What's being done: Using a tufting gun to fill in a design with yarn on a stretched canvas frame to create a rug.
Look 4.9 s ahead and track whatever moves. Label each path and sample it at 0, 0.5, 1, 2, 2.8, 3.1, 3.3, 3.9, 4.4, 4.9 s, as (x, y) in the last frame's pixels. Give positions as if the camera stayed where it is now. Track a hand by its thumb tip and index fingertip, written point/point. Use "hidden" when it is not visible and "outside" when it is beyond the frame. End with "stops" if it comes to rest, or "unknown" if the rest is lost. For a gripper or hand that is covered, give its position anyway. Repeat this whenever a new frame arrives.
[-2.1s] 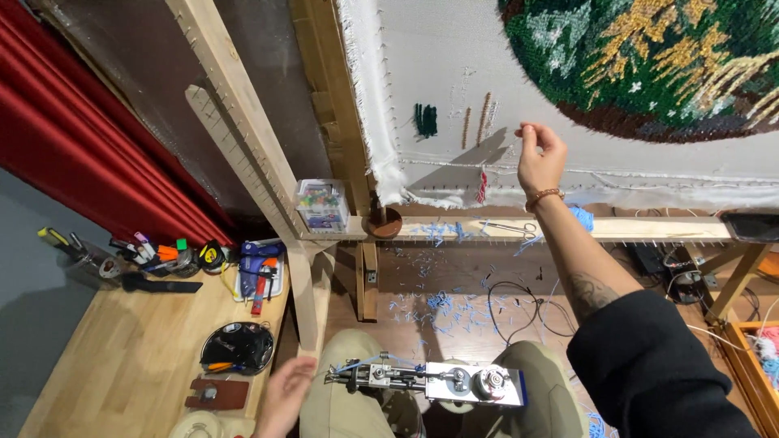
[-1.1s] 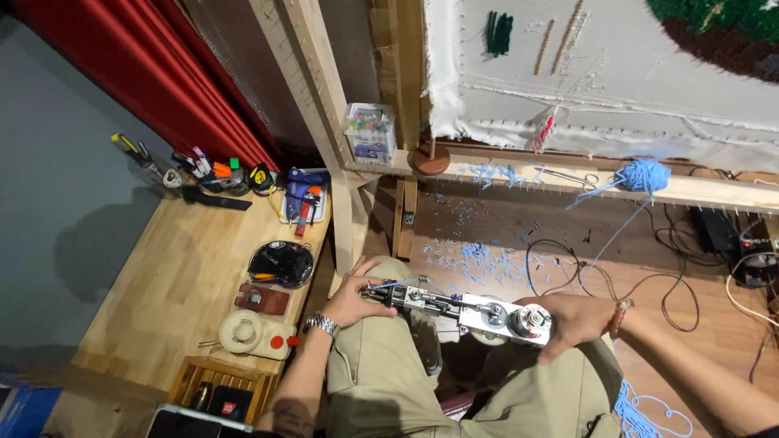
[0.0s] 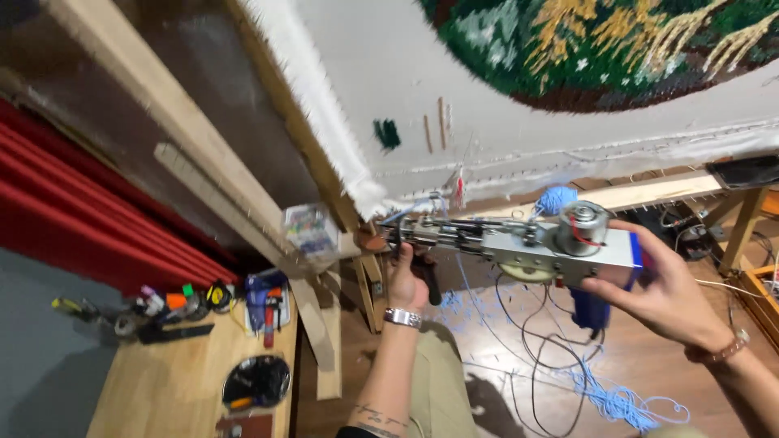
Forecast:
silver and blue tufting gun: (526, 247) (636, 179) outside outside outside outside outside outside outside outside
left hand: (404, 246)/(412, 242) (495, 151)/(497, 160) outside outside outside outside outside outside outside outside
right hand: (589, 287)/(596, 231) (682, 228)/(683, 238) outside unknown

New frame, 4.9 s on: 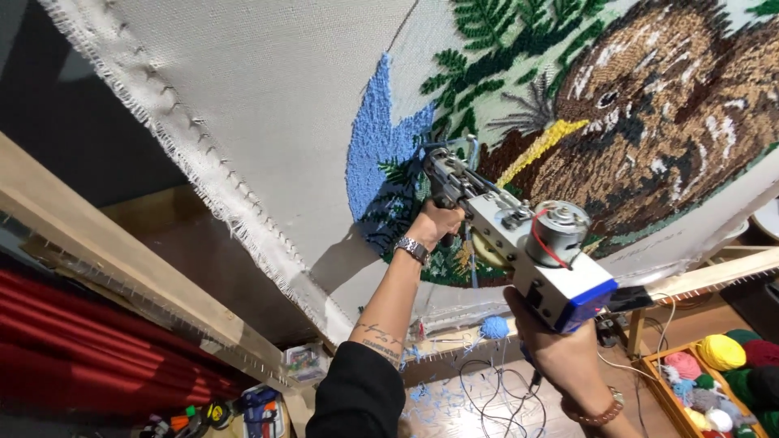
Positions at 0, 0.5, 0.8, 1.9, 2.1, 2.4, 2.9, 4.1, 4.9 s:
silver and blue tufting gun: (521, 238) (557, 257) (572, 265) (529, 261) (519, 252) (514, 251) (516, 242) (565, 271) (587, 272)
left hand: (461, 216)/(449, 221) (487, 227)/(478, 241) (499, 231)/(500, 232) (470, 236)/(458, 243) (464, 228)/(466, 242) (461, 225)/(462, 239) (465, 216)/(462, 222) (502, 246)/(493, 258) (503, 260)/(503, 258)
right hand: (508, 307)/(521, 291) (553, 335)/(561, 323) (569, 355)/(577, 334) (525, 342)/(535, 332) (512, 325)/(520, 319) (502, 319)/(512, 309) (505, 313)/(517, 296) (558, 359)/(566, 342) (581, 338)/(588, 351)

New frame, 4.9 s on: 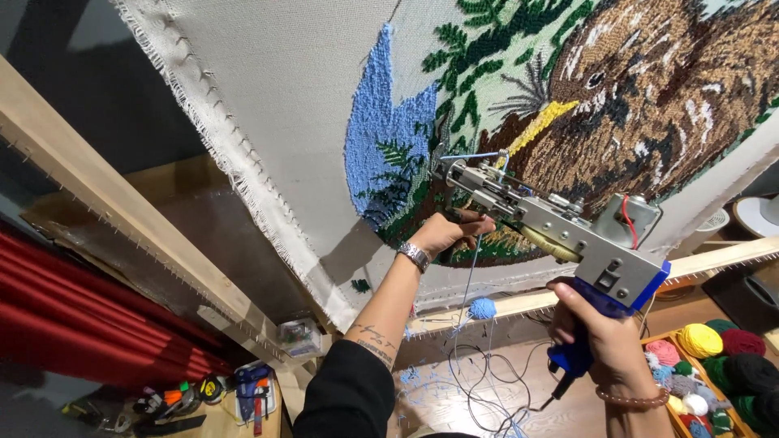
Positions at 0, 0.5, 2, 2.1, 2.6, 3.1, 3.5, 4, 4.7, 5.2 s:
silver and blue tufting gun: (566, 234) (571, 234) (598, 277) (599, 276) (595, 270) (606, 267) (611, 262) (549, 244) (574, 247) (583, 253)
left hand: (490, 226)/(490, 227) (483, 218)/(484, 216) (510, 246)/(505, 255) (514, 247)/(508, 253) (505, 245)/(505, 246) (502, 246)/(503, 238) (502, 244)/(501, 243) (460, 233)/(453, 232) (480, 225)/(477, 219) (430, 153)/(440, 161)
right hand: (557, 290)/(563, 303) (593, 289)/(581, 289) (461, 205)/(462, 209) (460, 205)/(461, 208) (455, 211)/(451, 205) (454, 207)/(449, 205) (453, 209)/(449, 197) (653, 170)/(647, 148) (576, 308)/(583, 313) (586, 313)/(591, 313)

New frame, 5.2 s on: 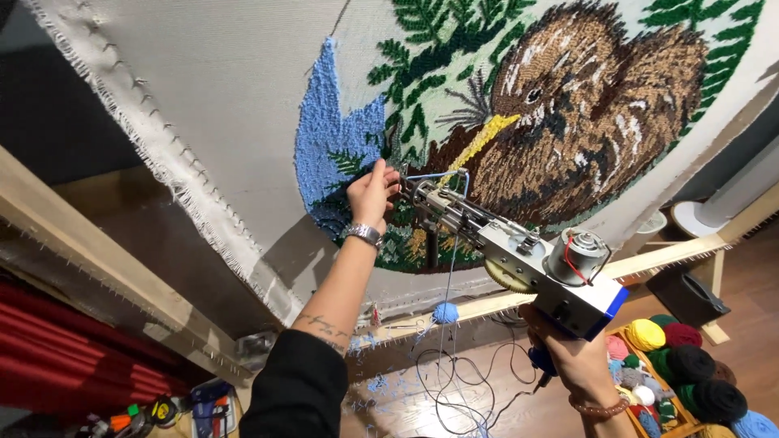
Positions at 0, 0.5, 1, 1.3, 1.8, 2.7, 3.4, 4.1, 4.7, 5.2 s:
silver and blue tufting gun: (526, 259) (522, 254) (494, 246) (488, 244) (474, 238) (471, 251) (457, 236) (450, 225) (448, 217) (477, 220)
left hand: (383, 163)/(394, 170) (402, 236)/(412, 219) (418, 241)/(426, 225) (418, 243)/(424, 222) (404, 207)/(420, 219) (404, 214)/(416, 233) (396, 201)/(401, 226) (394, 193)/(391, 217) (405, 194)/(389, 209) (425, 214)/(429, 206)
right hand: (529, 317)/(534, 316) (524, 317)/(529, 307) (495, 313)/(522, 293) (490, 312)/(521, 289) (464, 297)/(481, 282) (468, 325)/(506, 306) (448, 295)/(474, 281) (437, 284)/(455, 277) (434, 268)/(455, 243) (470, 284)/(482, 276)

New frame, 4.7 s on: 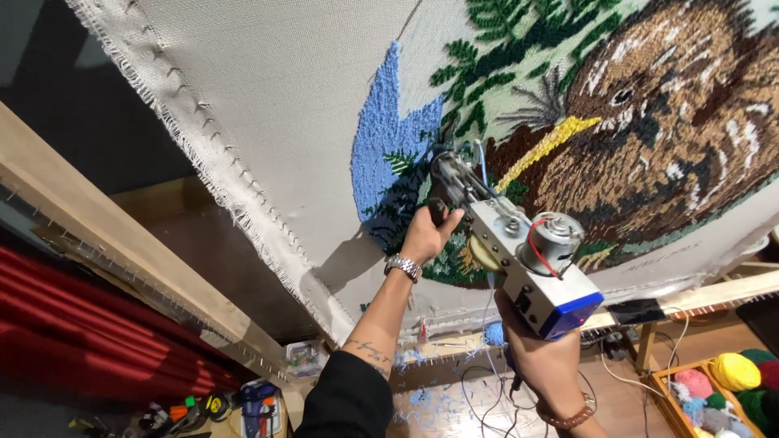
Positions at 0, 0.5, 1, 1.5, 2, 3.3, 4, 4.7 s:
silver and blue tufting gun: (514, 243) (549, 249) (593, 274) (606, 285) (628, 286) (644, 301) (572, 285) (552, 271)
left hand: (462, 213)/(443, 230) (486, 239)/(489, 227) (509, 250)/(518, 248) (488, 254)/(488, 218) (435, 166)/(433, 160) (433, 197)/(430, 191) (502, 269)/(501, 274) (492, 263)/(491, 270)
right hand: (499, 306)/(523, 277) (542, 326)/(555, 317) (588, 351)/(592, 355) (594, 361)/(595, 345) (620, 371)/(623, 345) (628, 381)/(631, 370) (569, 373)/(579, 360) (539, 346)/(549, 339)

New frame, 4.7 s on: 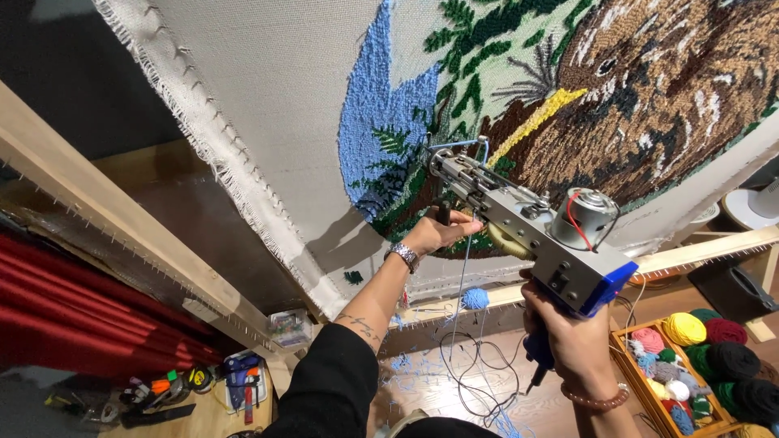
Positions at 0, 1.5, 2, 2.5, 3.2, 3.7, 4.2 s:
silver and blue tufting gun: (538, 227) (503, 207) (508, 206) (516, 206) (582, 230) (607, 240) (620, 239)
left hand: (480, 223)/(479, 231) (411, 175)/(401, 198) (414, 176)/(405, 198) (422, 181)/(420, 203) (506, 212)/(506, 223) (469, 194)/(463, 169) (425, 150)/(421, 142)
right hand: (527, 294)/(535, 288) (466, 247)/(468, 251) (472, 251)/(469, 252) (488, 256)/(488, 267) (565, 298)/(575, 305) (587, 303)/(594, 296) (608, 317)/(611, 303)

